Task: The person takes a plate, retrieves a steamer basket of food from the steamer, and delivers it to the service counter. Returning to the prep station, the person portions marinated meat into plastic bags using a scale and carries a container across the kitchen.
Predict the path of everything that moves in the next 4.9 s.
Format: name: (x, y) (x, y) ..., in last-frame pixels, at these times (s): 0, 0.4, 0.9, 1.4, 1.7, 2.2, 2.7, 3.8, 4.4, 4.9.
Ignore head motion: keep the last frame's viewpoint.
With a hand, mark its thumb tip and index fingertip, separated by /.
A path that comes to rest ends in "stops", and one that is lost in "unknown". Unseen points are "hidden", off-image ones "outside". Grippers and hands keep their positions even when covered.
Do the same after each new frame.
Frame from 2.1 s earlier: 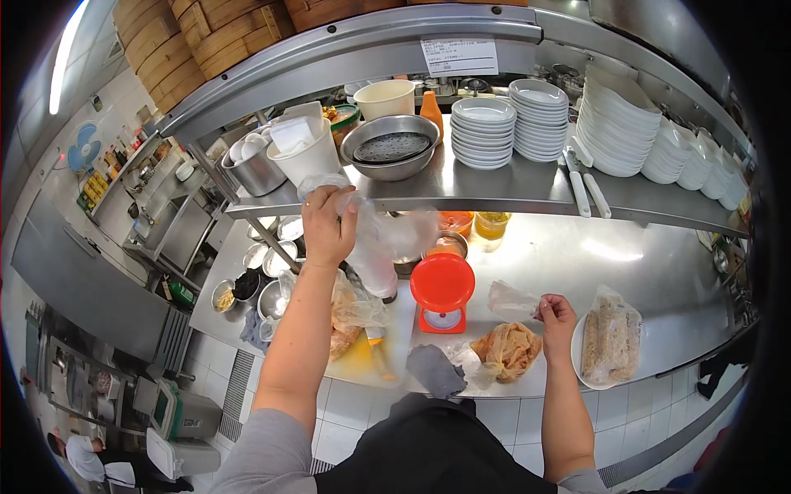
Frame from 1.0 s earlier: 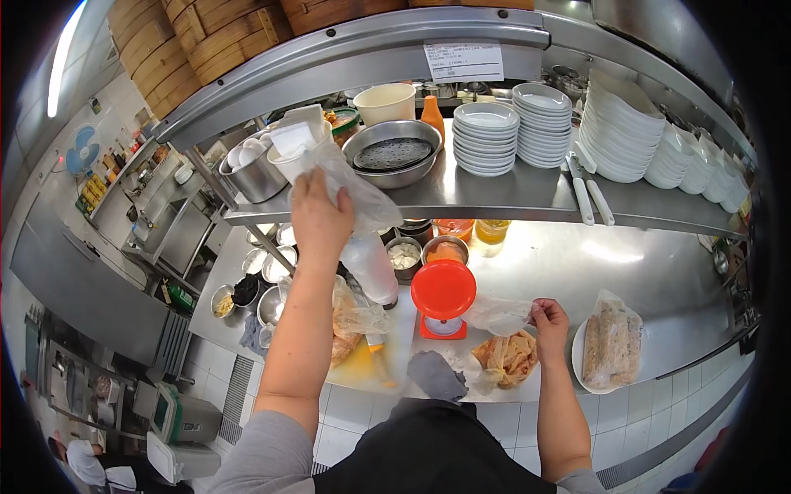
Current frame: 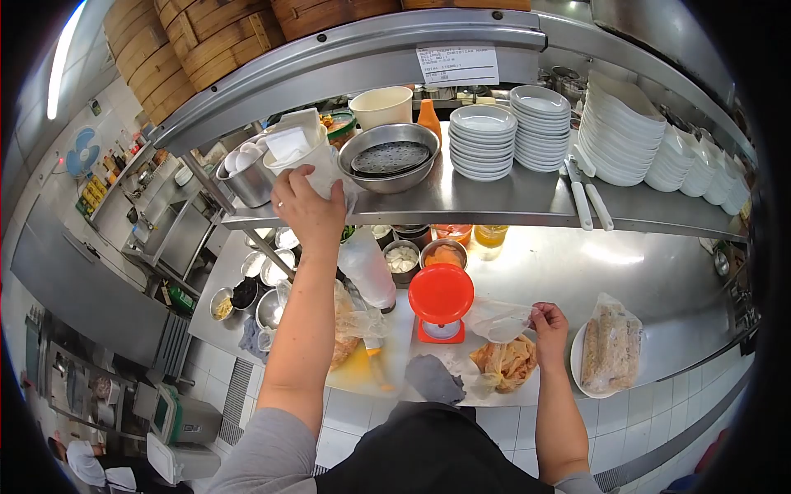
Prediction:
small clear plastic bag: (501, 321) (502, 319) (504, 321) (505, 321) (500, 326) (489, 337) (431, 361) (445, 365) (509, 359) (503, 373)
small clear plastic bag: (326, 177) (332, 181) (341, 188) (330, 187) stops
bag of orange marinated meat: (504, 363) (504, 363) (504, 363) (504, 363) (504, 363) (504, 363) (501, 361) (504, 358) (525, 357) (525, 357)
left hand: (329, 177)/(319, 178) (328, 195)/(321, 179) (332, 192)/(327, 181) (332, 219)/(323, 208) (449, 311)/(443, 297) (472, 343)/(479, 339) (417, 369)/(429, 361) (439, 372)/(451, 355) (511, 362)/(517, 330) (501, 361)/(514, 335)
right hand: (535, 310)/(533, 310) (538, 313)/(536, 313) (540, 316)/(540, 316) (543, 318)/(542, 318) (533, 319)/(533, 316) (518, 328)/(516, 321) (504, 364)/(501, 353) (527, 356)/(528, 346) (523, 354)/(527, 336) (512, 364)/(519, 352)

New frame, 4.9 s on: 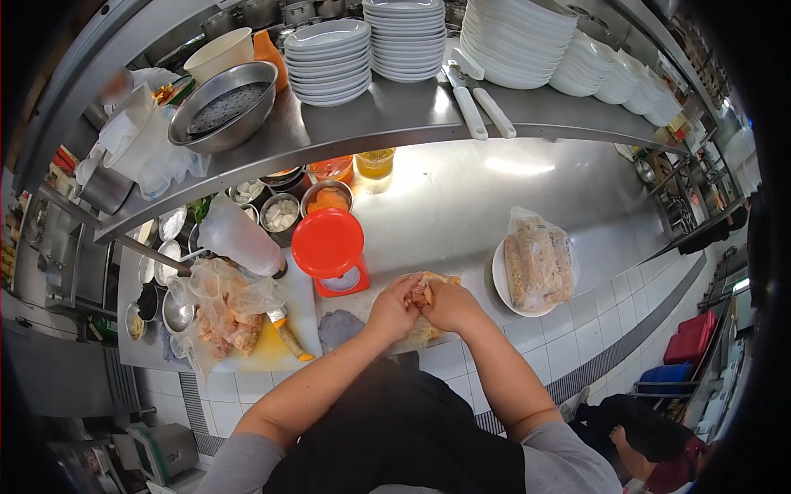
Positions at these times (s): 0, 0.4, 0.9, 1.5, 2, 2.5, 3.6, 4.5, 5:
small clear plastic bag: (420, 315) (412, 309) (314, 229) (318, 234) (307, 239) (348, 290) (364, 323) stops
small clear plastic bag: hidden hidden hidden hidden hidden hidden (169, 233) (254, 306) (293, 320)
bag of orange marinated meat: (431, 329) (431, 329) (431, 329) (409, 312) stops
left hand: (413, 304)/(419, 273) (406, 306)/(412, 280) (304, 216)/(309, 210) (310, 222)/(312, 215) (306, 234)/(272, 218) (336, 280)/(341, 271) (158, 243)/(157, 234) (255, 305)/(233, 296) (300, 329)/(299, 317)
right hand: (425, 306)/(431, 290) (423, 291)/(423, 281) (442, 272)/(444, 262) (440, 297)/(441, 291) (440, 299)/(443, 294) (418, 315)/(423, 292) (421, 305)/(422, 285) (424, 307)/(421, 294) (431, 315)/(428, 292)

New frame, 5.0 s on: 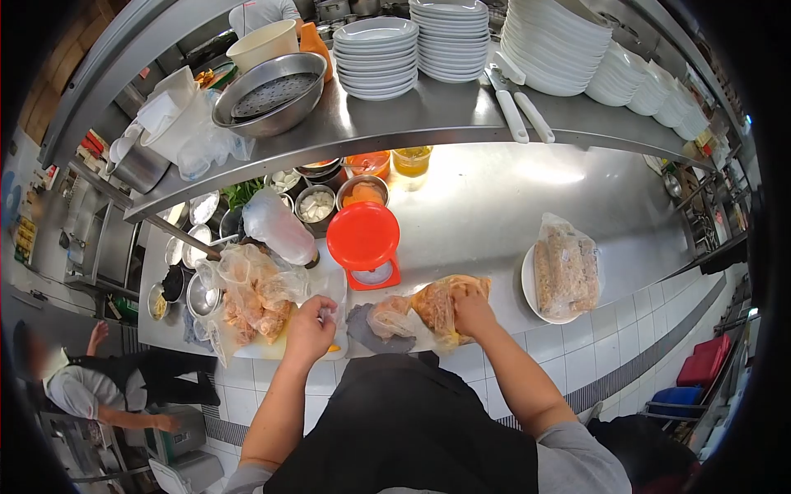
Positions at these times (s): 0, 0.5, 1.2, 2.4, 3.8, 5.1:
small clear plastic bag: (324, 309) (368, 290) (416, 290) (462, 292) (360, 221) (292, 319)
bag of orange marinated meat: (445, 306) (448, 307) (459, 310) (462, 323) (449, 307) (445, 306)
left hand: (330, 319)/(330, 307) (363, 316)/(363, 305) (420, 312)/(426, 283) (461, 302)/(466, 269) (352, 234)/(305, 205) (296, 332)/(281, 309)
right hand: (459, 315)/(458, 292) (464, 306)/(466, 288) (481, 291)/(481, 279) (482, 282)/(476, 269) (469, 305)/(467, 301) (450, 309)/(449, 294)

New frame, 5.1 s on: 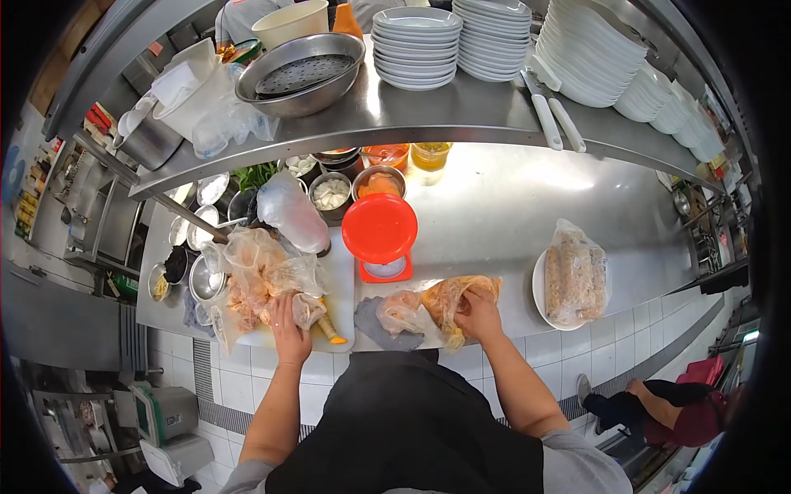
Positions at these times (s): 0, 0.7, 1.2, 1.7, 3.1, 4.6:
small clear plastic bag: (227, 127) (227, 127) (227, 127) (227, 127) (145, 108) (433, 299)
left hand: (303, 323)/(289, 298) (279, 200)/(264, 190) (249, 181)/(252, 182) (271, 193)/(253, 173) (130, 158)/(131, 144) (417, 303)/(425, 276)

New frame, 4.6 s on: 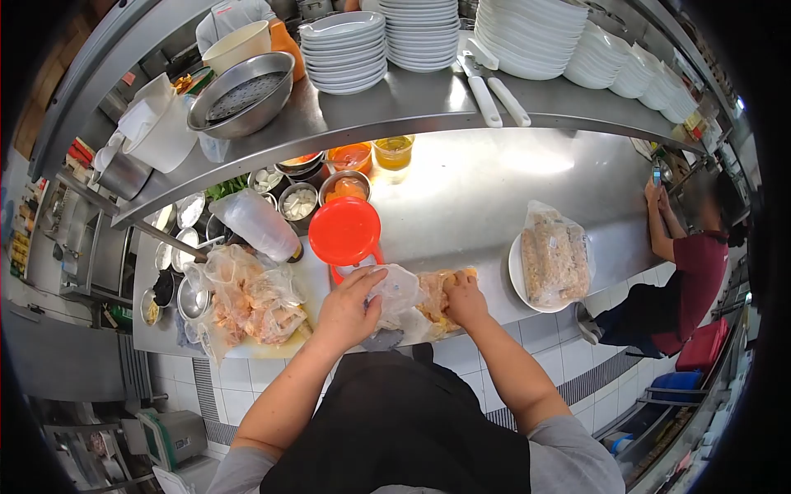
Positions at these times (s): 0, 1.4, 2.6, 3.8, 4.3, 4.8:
small clear plastic bag: (395, 294) (414, 289) (422, 275) (343, 212) (329, 216) (314, 232)
left hand: (377, 299)/(382, 272) (399, 295)/(405, 266) (434, 296)/(435, 254) (324, 218)/(324, 189) (317, 235)/(277, 217) (303, 230)/(318, 241)
right hand: (450, 303)/(448, 290) (460, 293)/(456, 275) (458, 277)/(449, 260) (454, 301)/(453, 296) (453, 299)/(452, 291) (443, 304)/(439, 288)

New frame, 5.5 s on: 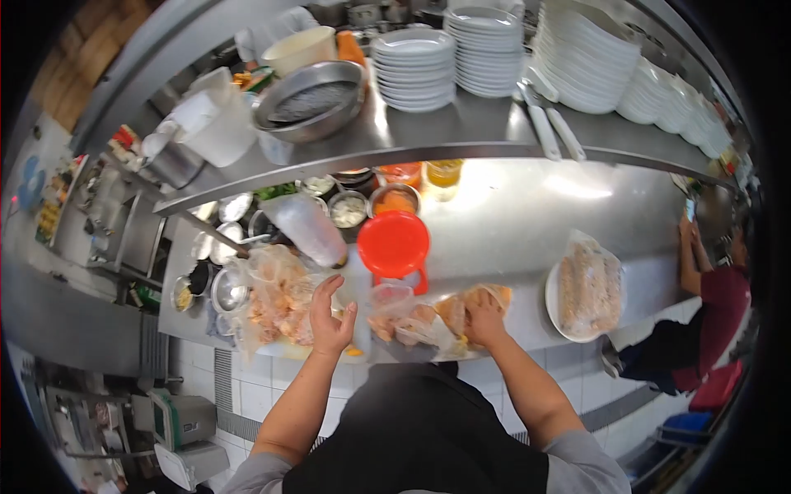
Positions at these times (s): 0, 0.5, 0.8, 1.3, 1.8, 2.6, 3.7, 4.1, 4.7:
small clear plastic bag: (276, 149) (273, 151) (239, 156) (306, 292) (311, 299) (332, 299) (434, 300) (459, 287) (481, 297)
bag of orange marinated meat: (470, 314) (469, 315) (474, 315) (468, 319) (466, 320) (468, 317) (482, 323) (478, 337) (478, 337)
left hand: (351, 302)/(338, 279) (249, 142)/(230, 121) (230, 179)/(216, 169) (297, 298)/(288, 292) (298, 314)/(295, 305) (322, 317)/(322, 315) (440, 328)/(451, 299) (467, 311)/(477, 281) (473, 305)/(486, 270)
right hand: (468, 321)/(467, 304) (465, 321)/(465, 309) (471, 318)/(471, 306) (473, 320)/(471, 311) (477, 322)/(476, 311) (480, 325)/(485, 303) (486, 321)/(486, 306) (515, 314)/(511, 292) (502, 288)/(499, 276)

